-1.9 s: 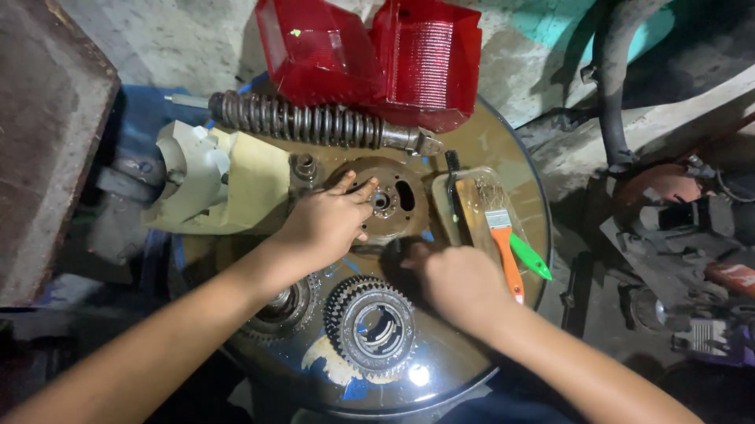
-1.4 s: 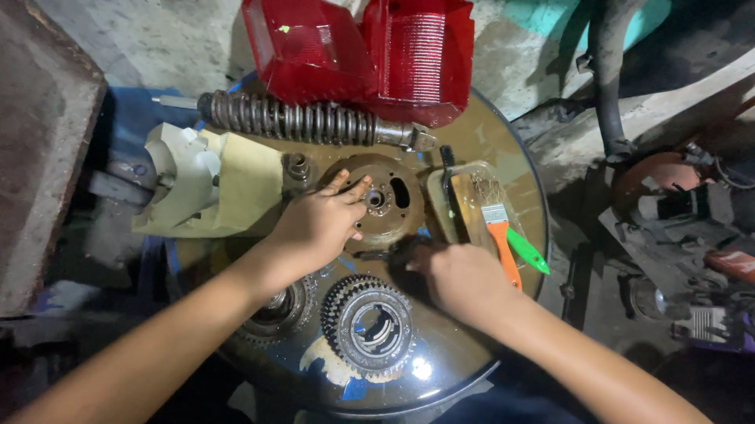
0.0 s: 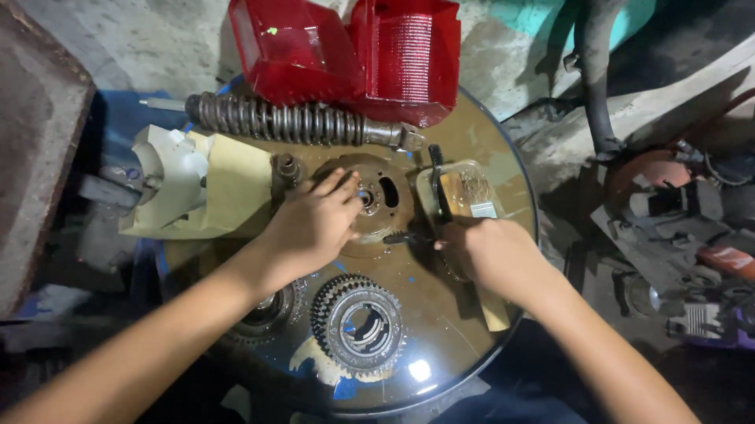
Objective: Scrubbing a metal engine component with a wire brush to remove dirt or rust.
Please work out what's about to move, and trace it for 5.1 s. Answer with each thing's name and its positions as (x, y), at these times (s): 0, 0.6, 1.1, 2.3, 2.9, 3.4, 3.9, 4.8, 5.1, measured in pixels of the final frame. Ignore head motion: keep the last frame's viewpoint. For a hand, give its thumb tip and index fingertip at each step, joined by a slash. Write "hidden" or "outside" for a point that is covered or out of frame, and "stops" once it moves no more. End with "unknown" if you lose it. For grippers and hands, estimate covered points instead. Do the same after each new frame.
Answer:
small black wire brush: (413, 239) (421, 235) (424, 242) (464, 203) (456, 202) (401, 239) (421, 229) (396, 244) (415, 230)
left hand: (354, 232)/(353, 212) (393, 221)/(388, 211) (391, 223)/(386, 219) (379, 223)/(382, 212) (363, 216)/(375, 193) (359, 232)/(364, 191) (356, 234)/(362, 178) stops
right hand: (463, 255)/(463, 249) (466, 251)/(467, 242) (463, 253)/(463, 241) (488, 224)/(493, 213) (481, 222)/(483, 226) (442, 247)/(436, 236) (472, 240)/(460, 230) (451, 266)/(428, 244) (468, 243)/(450, 234)

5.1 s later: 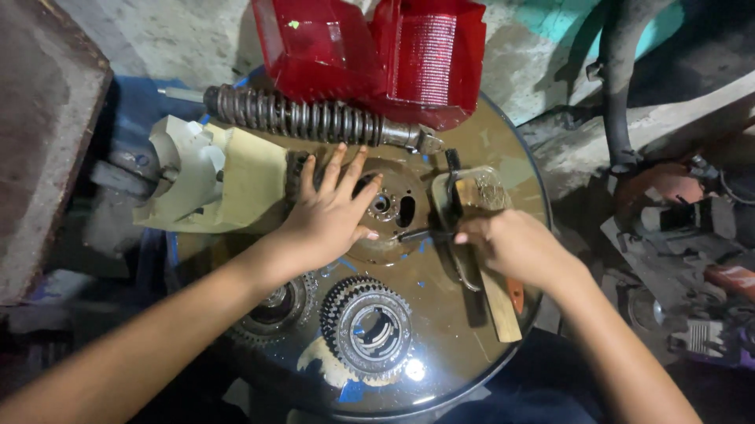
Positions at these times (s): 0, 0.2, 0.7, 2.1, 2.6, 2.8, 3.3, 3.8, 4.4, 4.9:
small black wire brush: (428, 234) (404, 245) (425, 234) (392, 253) (404, 248) (429, 233) (399, 248) (382, 266) (409, 237) (397, 248)
right hand: (482, 251)/(464, 241) (458, 259)/(438, 252) (478, 251)/(453, 240) (432, 262)/(426, 262) (449, 258)/(437, 255) (474, 246)/(459, 242) (440, 271)/(432, 263) (426, 281)/(417, 281) (454, 264)/(440, 251) (443, 272)/(432, 266)

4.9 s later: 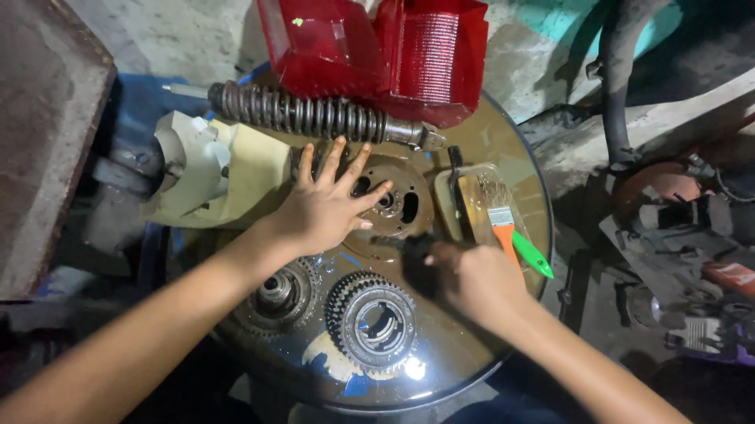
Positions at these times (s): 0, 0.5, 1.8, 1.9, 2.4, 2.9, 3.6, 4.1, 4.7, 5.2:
small black wire brush: (401, 244) (398, 248) (401, 267) (401, 267) (405, 262) (411, 257) (422, 247) (419, 249) (415, 253) (418, 256)
left hand: (366, 225)/(386, 190) (367, 226)/(387, 189) (348, 180)/(343, 173) (342, 179)/(338, 178) (386, 188)/(388, 159) (397, 196)/(402, 158) (366, 228)/(382, 181) (368, 229)/(389, 189) stops
right hand: (447, 267)/(436, 262) (446, 270)/(432, 265) (442, 287)/(428, 278) (443, 287)/(430, 277) (453, 286)/(434, 266) (451, 284)/(438, 267) (464, 273)/(448, 260) (462, 263)/(450, 259) (460, 269)/(451, 263) (461, 262)/(449, 265)

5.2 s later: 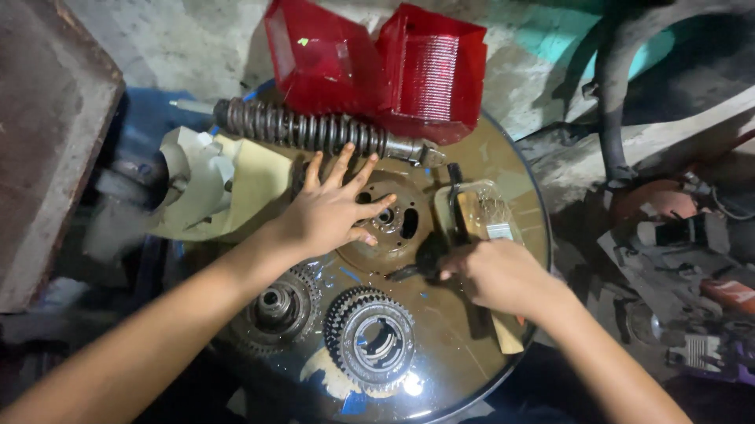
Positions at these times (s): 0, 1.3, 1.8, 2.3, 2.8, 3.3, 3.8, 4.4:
small black wire brush: (418, 270) (421, 255) (408, 274) (431, 252) (408, 263) (420, 255) (417, 260) (403, 272)
right hand: (460, 276)/(448, 279) (468, 269)/(454, 263) (444, 288)/(439, 285) (479, 271)/(464, 266) (463, 285)/(442, 271) (461, 273)/(452, 271) (456, 275)/(449, 270) (448, 289)/(435, 281)

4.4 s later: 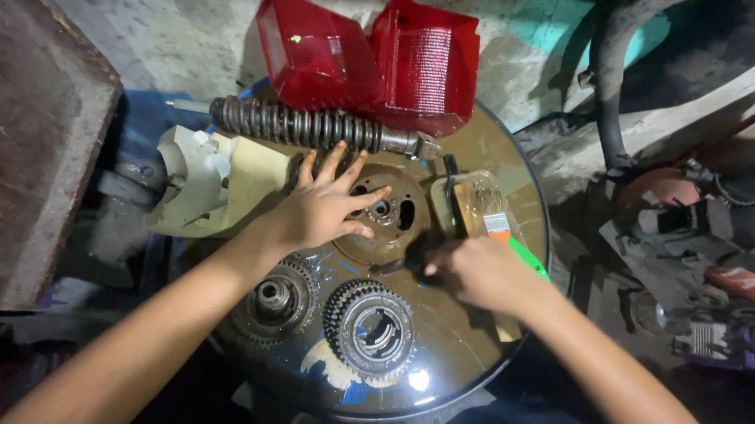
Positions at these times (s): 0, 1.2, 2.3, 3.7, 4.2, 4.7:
small black wire brush: (401, 265) (411, 261) (428, 218) (423, 210) (423, 233) (420, 233)
left hand: (369, 235)/(382, 196) (368, 234)/(382, 196) (369, 233)/(382, 195) (368, 226)/(369, 187) (367, 224)/(368, 182) (369, 220)/(369, 178)
right hand: (446, 280)/(433, 273) (453, 276)/(446, 272) (469, 248)/(462, 238) (469, 241)/(466, 256) (463, 265)/(462, 280) (453, 268)/(455, 283)

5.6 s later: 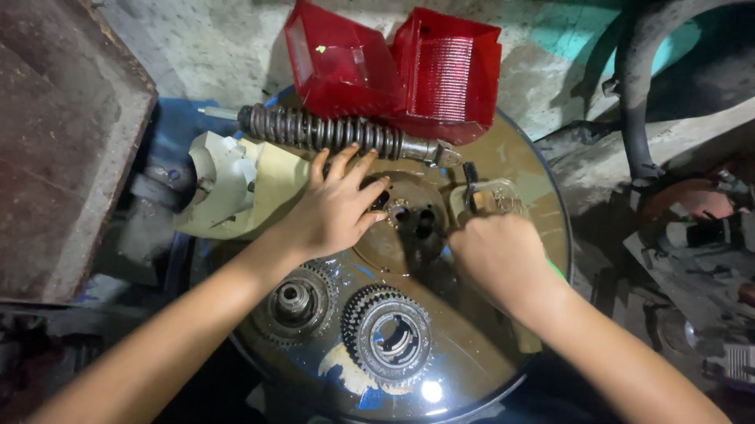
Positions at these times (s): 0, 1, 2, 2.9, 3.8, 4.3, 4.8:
small black wire brush: (434, 232) (426, 245) (455, 217) (443, 266) (445, 262) (436, 267) (426, 269)
left hand: (382, 217)/(385, 183) (378, 220)/(389, 220) (387, 244)/(409, 245) (347, 237)/(376, 176) (367, 248)/(372, 208) (380, 266)/(370, 220) (369, 260)/(369, 225)
right hand: (473, 241)/(481, 258) (471, 233)/(469, 250) (498, 233)/(495, 225) (495, 295)/(502, 293) (491, 289)/(500, 287) (474, 281)/(472, 274) (460, 285)/(454, 275)

